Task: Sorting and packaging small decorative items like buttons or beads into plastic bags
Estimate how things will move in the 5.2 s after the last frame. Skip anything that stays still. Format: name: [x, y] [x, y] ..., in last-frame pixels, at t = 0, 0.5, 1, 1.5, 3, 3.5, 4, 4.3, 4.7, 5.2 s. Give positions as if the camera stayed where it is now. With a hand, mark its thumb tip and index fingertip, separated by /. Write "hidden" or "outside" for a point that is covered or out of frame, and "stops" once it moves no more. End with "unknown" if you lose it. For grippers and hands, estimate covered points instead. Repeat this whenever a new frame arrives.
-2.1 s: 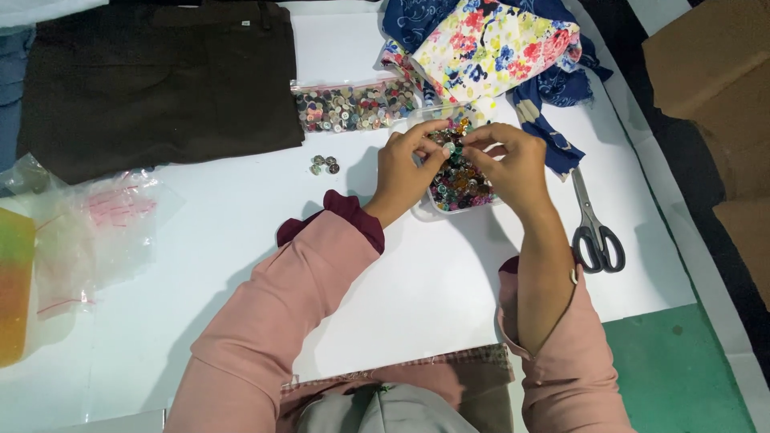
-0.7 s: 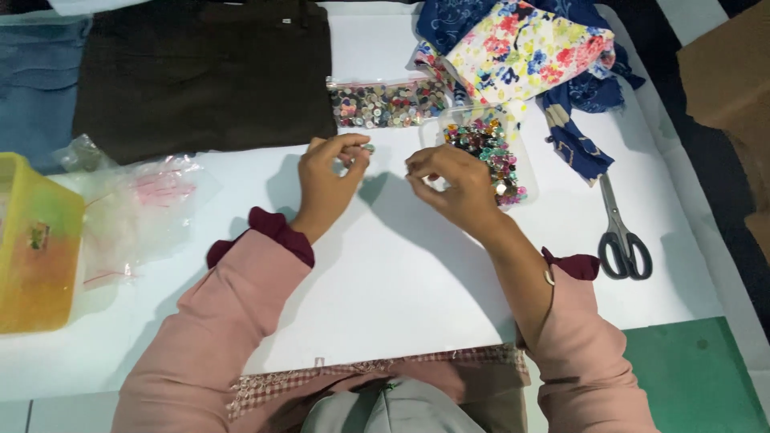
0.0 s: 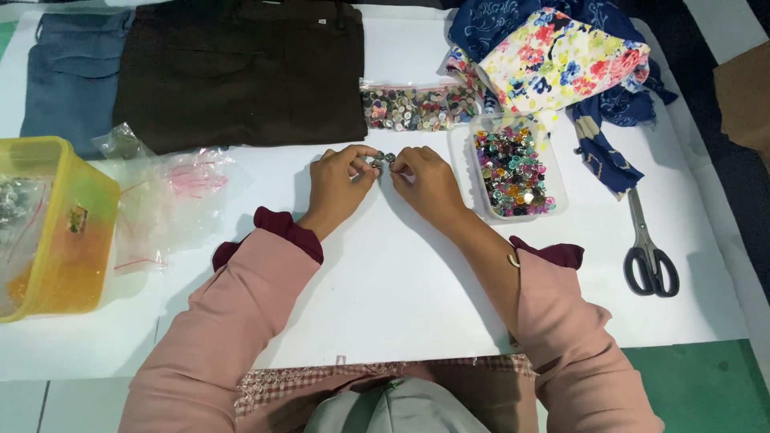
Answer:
small gray button: hidden hidden hidden hidden hidden hidden hidden [405, 187] [394, 170] [388, 183]
left hand: [373, 173]/[374, 158] [367, 167]/[371, 151] [419, 195]/[434, 193] [506, 192]/[507, 189] [498, 155]/[504, 150] [499, 161]/[505, 154] [456, 155]/[463, 148] [375, 173]/[377, 168] [371, 179]/[366, 166] [271, 223]/[266, 197]
right hand: [397, 174]/[398, 170] [408, 169]/[403, 162] [539, 175]/[541, 174] [540, 201]/[530, 200] [500, 186]/[497, 174] [504, 185]/[499, 175] [526, 145]/[518, 141] [411, 187]/[406, 185] [402, 178]/[396, 159] [302, 236]/[295, 230]

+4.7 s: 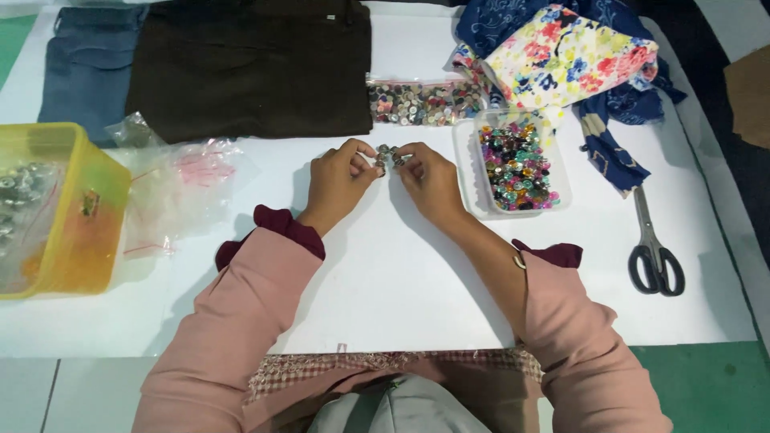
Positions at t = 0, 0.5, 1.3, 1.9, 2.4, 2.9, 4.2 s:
small clear zip bag: hidden hidden [148, 244] [332, 167] [369, 153] [368, 160] [360, 150]
left hand: [376, 172]/[371, 159] [277, 212]/[273, 186] [165, 254]/[161, 242] [318, 178]/[322, 172] [357, 155]/[355, 154] [364, 159]/[359, 167] [375, 161]/[357, 126]
right hand: [407, 172]/[401, 153] [307, 226]/[300, 220] [215, 251]/[176, 231] [348, 170]/[344, 171] [384, 136]/[377, 137] [374, 157]/[383, 150] [401, 176]/[395, 166]

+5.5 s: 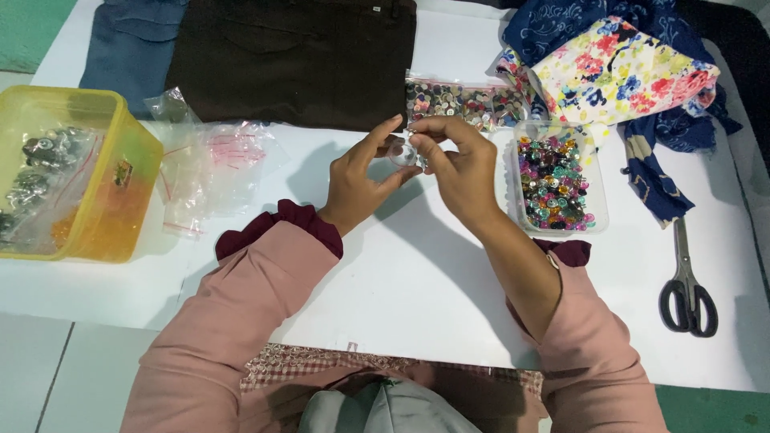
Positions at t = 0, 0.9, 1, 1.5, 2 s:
right hand: [413, 136]/[413, 126] [431, 165]/[424, 152] [433, 165]/[426, 155] [417, 134]/[422, 127] [431, 135]/[420, 130]

